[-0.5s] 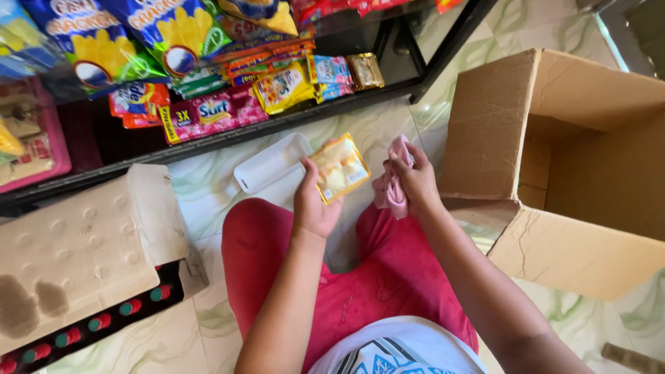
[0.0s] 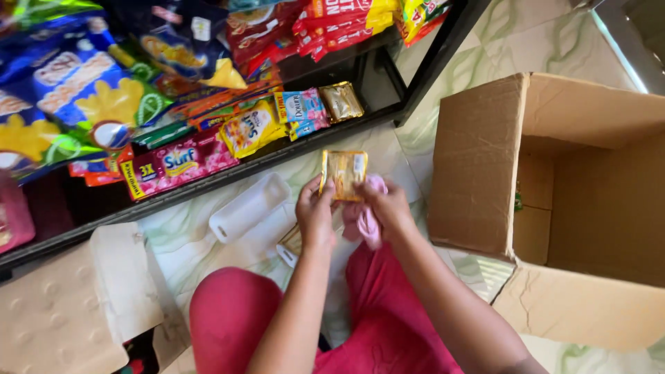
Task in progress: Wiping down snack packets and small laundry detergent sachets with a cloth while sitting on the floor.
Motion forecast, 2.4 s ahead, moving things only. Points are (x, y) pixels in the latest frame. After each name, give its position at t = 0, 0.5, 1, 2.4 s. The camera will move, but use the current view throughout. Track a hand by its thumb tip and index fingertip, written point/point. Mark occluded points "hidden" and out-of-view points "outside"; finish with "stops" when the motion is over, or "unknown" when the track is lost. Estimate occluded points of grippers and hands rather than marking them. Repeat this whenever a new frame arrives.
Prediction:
pink cloth: (365, 214) (368, 121) (362, 114) (347, 175)
gold foil sachet: (344, 175) (341, 88) stops
gold foil sachet: (293, 241) hidden hidden (325, 181)
left hand: (327, 179)/(322, 171) (331, 113)/(327, 106) (328, 111)/(321, 107) (322, 182)/(317, 179)
right hand: (357, 182)/(358, 182) (355, 102)/(364, 93) (356, 104)/(361, 92) (342, 165)/(339, 164)

